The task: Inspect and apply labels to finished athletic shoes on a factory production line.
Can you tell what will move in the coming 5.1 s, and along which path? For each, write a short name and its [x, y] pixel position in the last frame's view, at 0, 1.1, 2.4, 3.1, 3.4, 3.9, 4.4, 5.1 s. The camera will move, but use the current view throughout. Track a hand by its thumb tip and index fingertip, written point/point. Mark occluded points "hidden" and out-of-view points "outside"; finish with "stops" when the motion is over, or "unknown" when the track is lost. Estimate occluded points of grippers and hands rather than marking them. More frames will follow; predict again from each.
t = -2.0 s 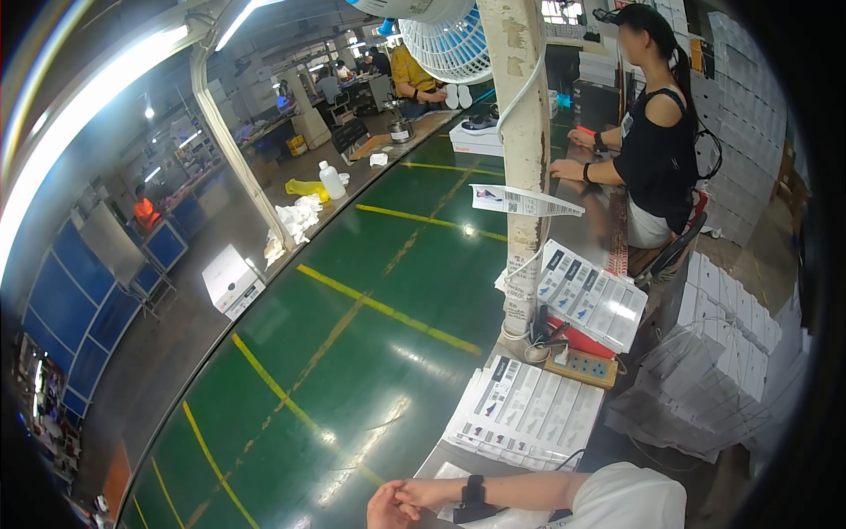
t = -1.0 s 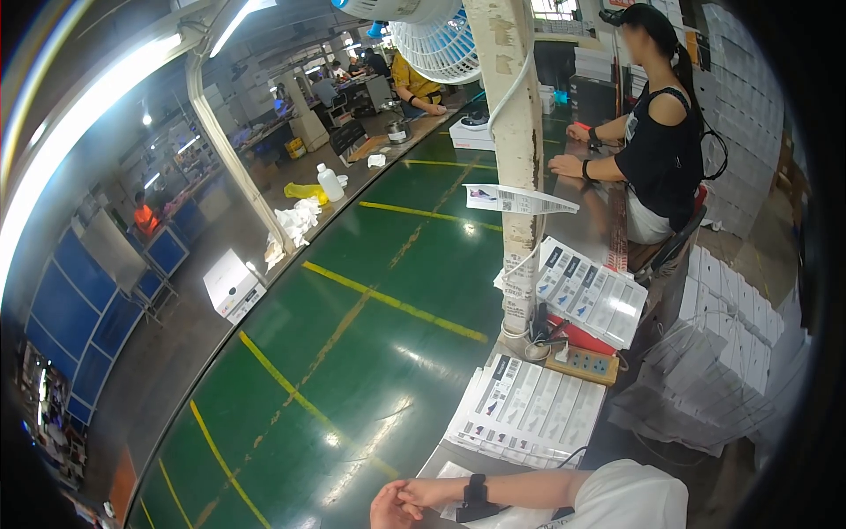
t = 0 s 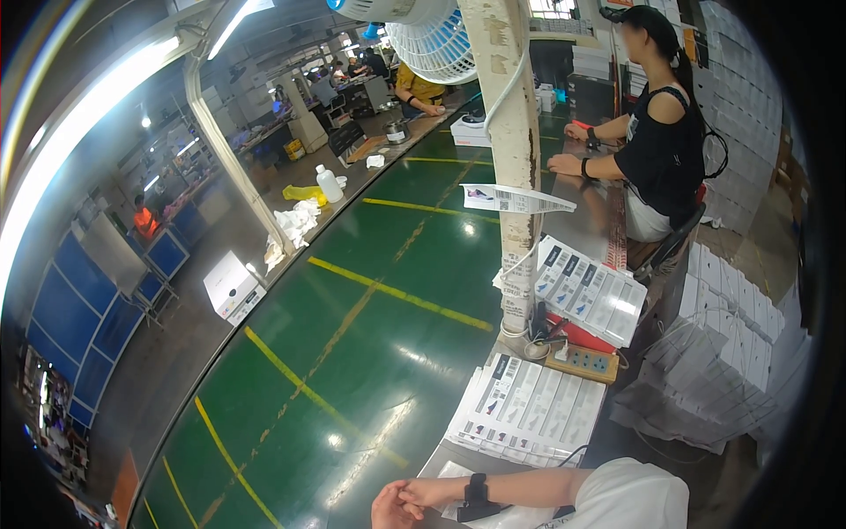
left hand: [392, 489]/[404, 483] [387, 491]/[401, 483] [407, 480]/[420, 474] [405, 469]/[416, 462] [403, 467]/[417, 460] [404, 466]/[417, 458] [402, 465]/[414, 457] [400, 482]/[412, 475]
right hand: [394, 496]/[402, 507] [396, 498]/[405, 502] [412, 481]/[409, 491] [418, 476]/[410, 482] [415, 470]/[411, 475] [414, 468]/[409, 471] [417, 468]/[411, 468] [406, 483]/[397, 488]

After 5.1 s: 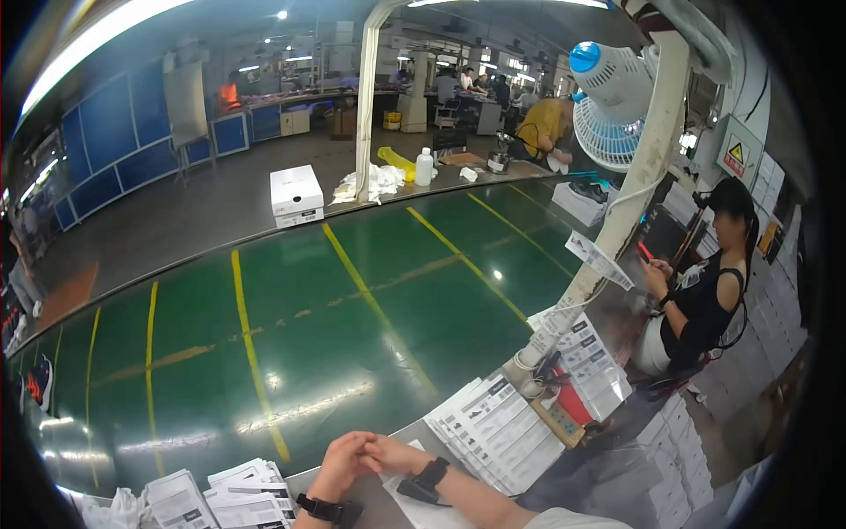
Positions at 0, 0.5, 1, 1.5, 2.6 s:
left hand: [360, 438]/[373, 438] [358, 439]/[370, 441] [354, 434]/[366, 435] [353, 427]/[362, 426] outside
right hand: [363, 442]/[350, 443] [356, 444]/[350, 454] [353, 440]/[337, 444] [350, 449]/[338, 447] [375, 429]/[364, 432]

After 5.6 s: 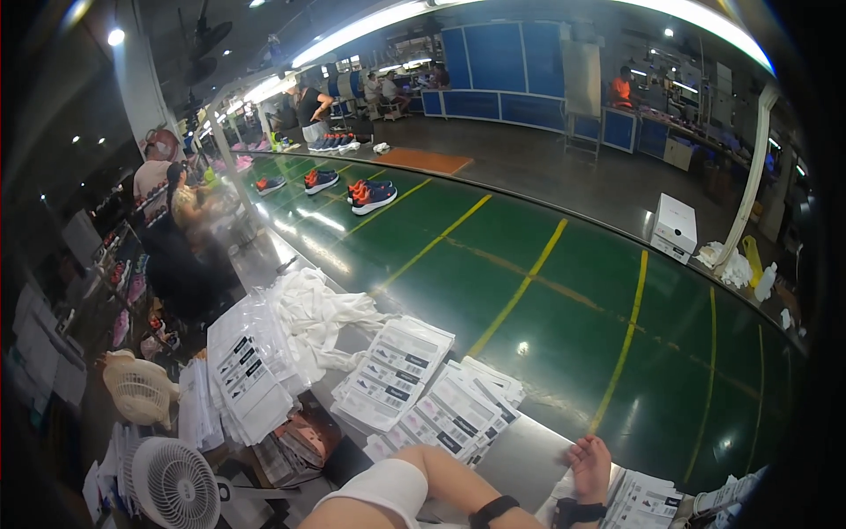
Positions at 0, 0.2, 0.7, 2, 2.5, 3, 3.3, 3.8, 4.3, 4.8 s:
left hand: outside outside outside outside outside outside [396, 514]/[441, 524] [602, 495]/[604, 504] [582, 418]/[590, 424] [582, 425]/[587, 427]

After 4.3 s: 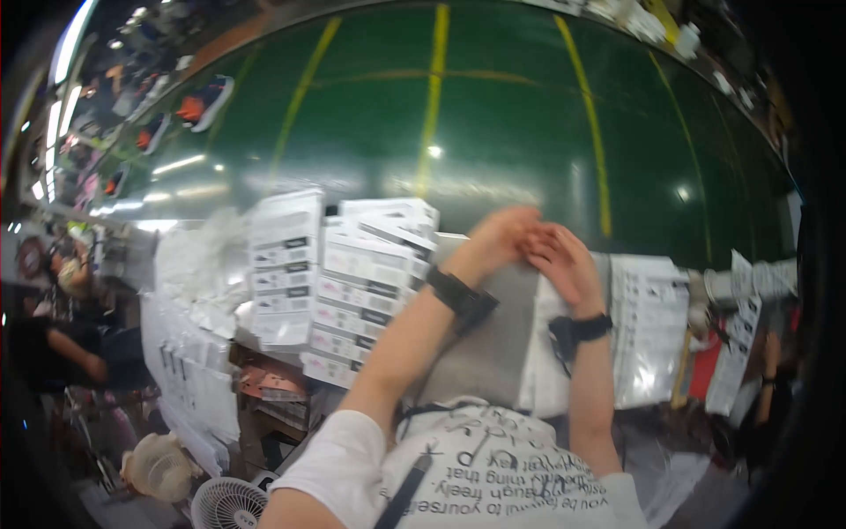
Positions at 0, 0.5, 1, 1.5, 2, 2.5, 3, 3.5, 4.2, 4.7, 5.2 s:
left hand: [525, 211]/[538, 215] [530, 219]/[536, 219] [533, 219]/[540, 221] [538, 215]/[547, 221] [614, 311]/[642, 259] unknown
right hand: [563, 235]/[546, 229] [558, 243]/[546, 238] [585, 273]/[560, 236] [584, 228]/[562, 214] [575, 230]/[556, 223] [563, 233]/[546, 227] stops

